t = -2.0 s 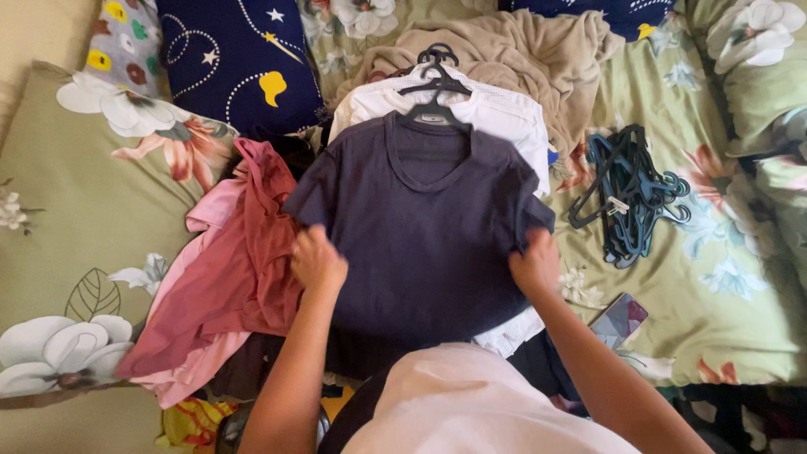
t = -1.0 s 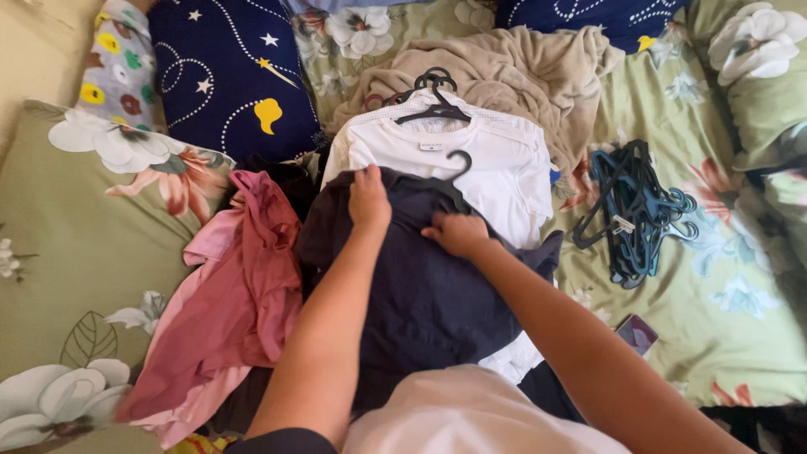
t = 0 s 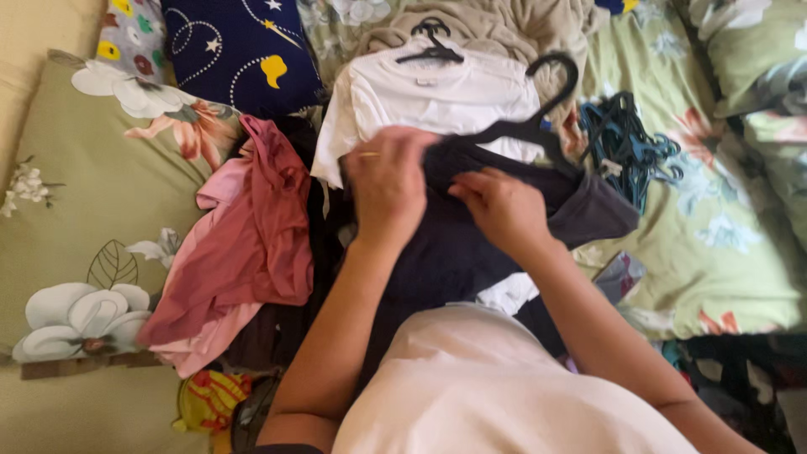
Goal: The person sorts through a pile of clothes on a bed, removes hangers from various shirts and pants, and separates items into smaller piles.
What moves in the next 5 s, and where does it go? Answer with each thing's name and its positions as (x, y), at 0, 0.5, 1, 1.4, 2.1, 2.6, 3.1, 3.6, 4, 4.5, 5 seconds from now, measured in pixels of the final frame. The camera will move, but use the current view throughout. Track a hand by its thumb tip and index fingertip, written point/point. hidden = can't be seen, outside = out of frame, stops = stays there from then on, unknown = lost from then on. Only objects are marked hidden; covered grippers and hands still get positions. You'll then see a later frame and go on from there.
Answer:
dark navy T-shirt: (460, 227) (443, 250) (440, 293) (473, 266) (540, 240) (478, 241) (215, 333) (260, 185) (266, 177) stops
black plastic hanger: (523, 141) (535, 178) (497, 133) (579, 123) (653, 131) (586, 125) stops
white T-shirt: (429, 107) (429, 107) (429, 107) (429, 107) (429, 107) (429, 107) (429, 107) (429, 107) (451, 151) (452, 144) (432, 174)
black plastic hanger: (431, 53) (431, 53) (431, 53) (431, 53) (431, 53) (431, 53) (431, 53) (431, 53) (431, 53) (441, 32) (411, 77)
left hand: (426, 163)/(431, 138) (353, 177)/(360, 161) (501, 251)/(502, 232) (574, 230)/(569, 192) (537, 174)/(519, 150) (379, 195)/(324, 189) (121, 285)/(79, 312) (217, 97)/(187, 83) (371, 158)/(370, 147) (417, 148)/(392, 145) (366, 226)/(336, 211)
right hand: (453, 191)/(457, 183) (463, 224)/(468, 214) (472, 188)/(463, 169) (585, 189)/(574, 188) (661, 145)/(641, 162) (525, 197)/(531, 202) (392, 360)/(393, 349) (317, 90)/(317, 79) (429, 159)/(445, 129) (422, 216)/(425, 210) (443, 112)/(445, 91)

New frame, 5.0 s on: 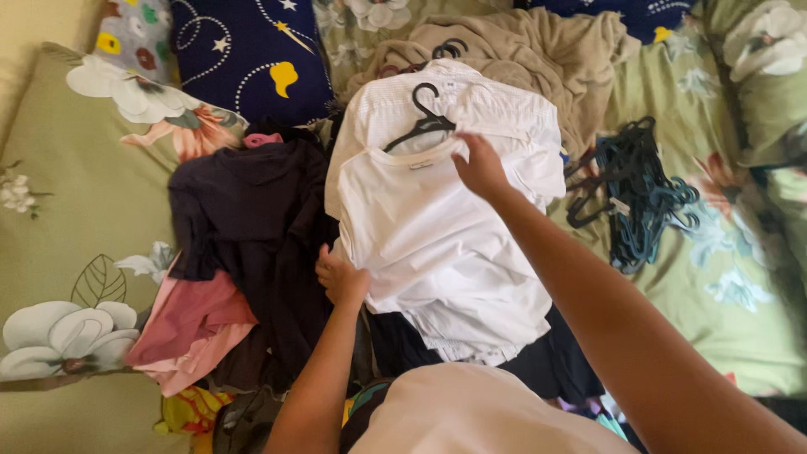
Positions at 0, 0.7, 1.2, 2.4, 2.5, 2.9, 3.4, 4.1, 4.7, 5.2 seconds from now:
white T-shirt: (435, 240) (465, 290) (479, 328) (385, 289) (353, 323) (189, 366) (291, 236) (275, 230) stops
black plastic hanger: (425, 126) (493, 204) (522, 211) hidden hidden hidden hidden hidden hidden hidden
white patterned button-up shirt: (473, 107) (473, 107) (473, 107) (473, 107) (473, 107) (473, 107) (473, 107) (426, 221) (473, 245) (501, 394)
thin black hanger: hidden hidden hidden hidden hidden hidden hidden (439, 77) (441, 164) (474, 231)
left hand: (360, 267)/(329, 246) (420, 212)/(389, 226) (486, 276)/(462, 229) (303, 214)/(293, 204) (214, 231)/(192, 228) outside (262, 133)/(219, 95) (412, 204)/(376, 173) (445, 290)/(449, 280) (453, 218)/(411, 154)
right hand: (454, 156)/(459, 134) (507, 216)/(517, 203) (537, 224)/(527, 222) (422, 306)/(408, 294) (369, 340)/(363, 328) (252, 352)/(222, 377) (360, 148)/(375, 142) (402, 285)/(407, 274) (444, 218)/(465, 196) (510, 308)/(494, 287)

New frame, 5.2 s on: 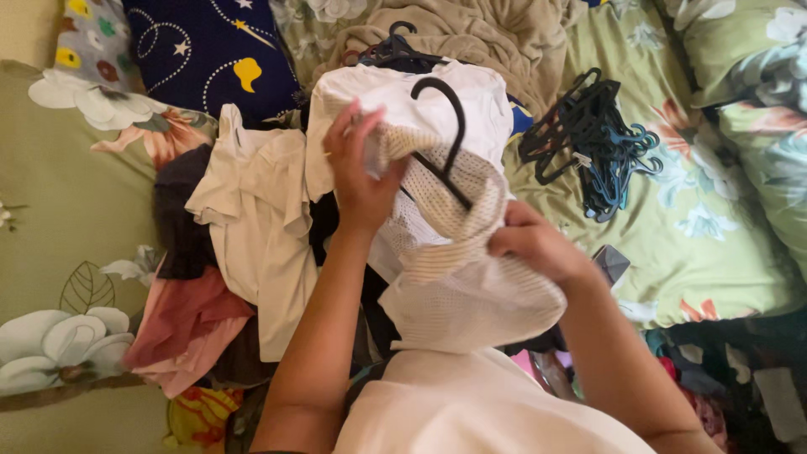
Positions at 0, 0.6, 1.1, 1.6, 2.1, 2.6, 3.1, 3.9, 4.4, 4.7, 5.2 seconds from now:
white patterned button-up shirt: (460, 252) (455, 259) (442, 264) (458, 277) (469, 261) (480, 261) (473, 250) (268, 332) (235, 339) (249, 224) (219, 230)
thin black hanger: (441, 170) (441, 181) (447, 215) (463, 238) (506, 198) (554, 117) (562, 120) hidden hidden hidden hidden
left hand: (421, 164)/(369, 106) (389, 169)/(386, 155) (328, 169)/(340, 158) (372, 208)/(385, 209) (379, 188)/(400, 176) (469, 212)/(481, 197) (445, 187)/(443, 174) (236, 337)/(230, 300) (180, 343)/(147, 301) (248, 231)/(199, 193) (286, 298)/(230, 285)
right hand: (491, 246)/(474, 230) (454, 162)/(463, 146) (479, 221)/(470, 227) (500, 253)/(485, 248) (565, 191)/(544, 201) (636, 144)/(594, 149) (535, 167)/(539, 142) (265, 310)/(252, 303) (264, 263)/(247, 278) (271, 141)/(275, 141) (208, 179)/(204, 162)

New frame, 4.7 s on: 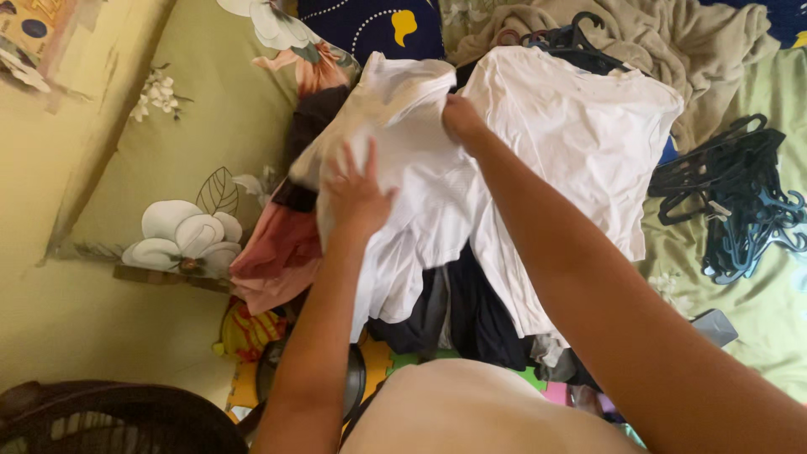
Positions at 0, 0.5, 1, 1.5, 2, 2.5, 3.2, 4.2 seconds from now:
white patterned button-up shirt: (397, 183) (371, 179) (246, 164) (332, 208) stops
white T-shirt: (574, 170) (574, 170) (574, 170) (574, 170) (574, 170) (530, 185) (529, 227) (615, 272)
thin dark hanger: (583, 42) (583, 42) (583, 42) (583, 42) (583, 42) (583, 42) (516, 139) (619, 269)
left hand: (394, 190)/(368, 138) (386, 260)/(341, 228) (334, 268)/(283, 248) (395, 272)/(361, 238) (432, 192)/(404, 151) (476, 177)/(458, 164) (492, 283)/(497, 268) (573, 267)/(571, 211)
right hand: (433, 107)/(431, 106) (392, 129)/(385, 109) outside/(367, 1) (445, 137)/(461, 105) (462, 144)/(475, 110) (515, 210)/(516, 196) (489, 169)/(490, 174) (680, 241)/(685, 251)

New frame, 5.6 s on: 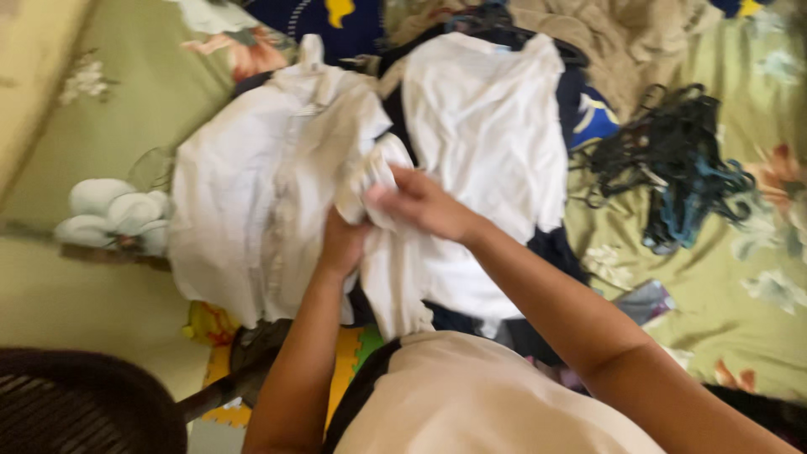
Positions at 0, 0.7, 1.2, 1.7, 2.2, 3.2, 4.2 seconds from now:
white T-shirt: (391, 240) (304, 151) (294, 157) stops
white top with blue label: (485, 145) (485, 145) (477, 158) (461, 232) (458, 247) (494, 253) (279, 190)
dark plastic hanger: hidden hidden hidden (488, 184) (533, 206) (645, 163) hidden
left hand: (392, 226)/(384, 184) (318, 43)/outside (433, 134)/(412, 117) (438, 186)/(445, 176) (416, 212)/(411, 201) (512, 170)/(511, 166) (244, 70)/(216, 39)
right hand: (371, 210)/(371, 207) (364, 190)/(361, 183) (438, 206)/(441, 200) (503, 160)/(504, 164) (571, 175)/(556, 167) (621, 183)/(629, 183) (296, 248)/(279, 251)

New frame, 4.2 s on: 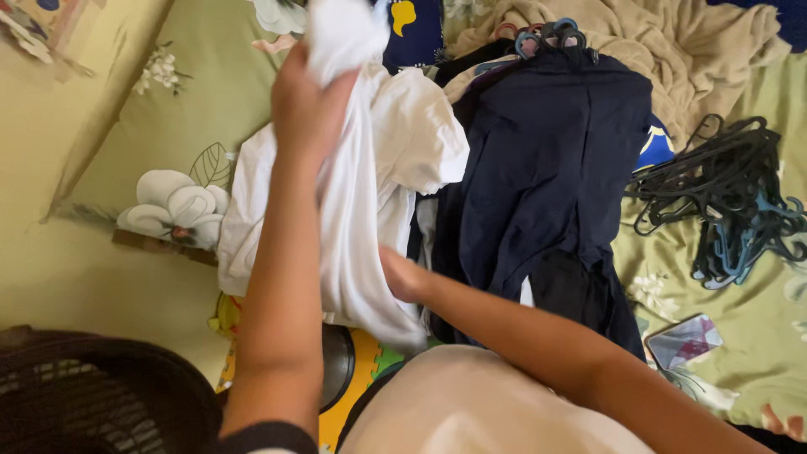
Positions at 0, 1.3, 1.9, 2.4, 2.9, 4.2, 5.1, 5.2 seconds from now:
white top with blue label: (353, 189) (337, 190) stops
navy pants: (549, 177) (595, 211) (585, 217) (560, 231) (563, 254) (569, 260) (543, 307) (543, 307)
black plastic hanger: hidden (660, 153) (657, 140) (608, 171) (589, 202) (569, 191) (566, 210) (601, 230)
pale green clothespin: hidden (571, 164) (512, 159) (459, 194) (521, 238) hidden (528, 219) (540, 218)
left hand: (353, 70)/(328, 39) (572, 240)/(568, 221) (520, 168)/(515, 142) (462, 183)/(473, 178) (581, 196)/(562, 218) (554, 126)/(539, 110) (563, 169)/(548, 162) (560, 193)/(551, 166)
right hand: (360, 248)/(340, 249) (608, 195)/(623, 186) (607, 218)/(606, 196) (600, 223)/(580, 229) (555, 261)/(559, 253) (593, 277)/(606, 275) (597, 260)/(590, 225) (635, 269)/(632, 239)

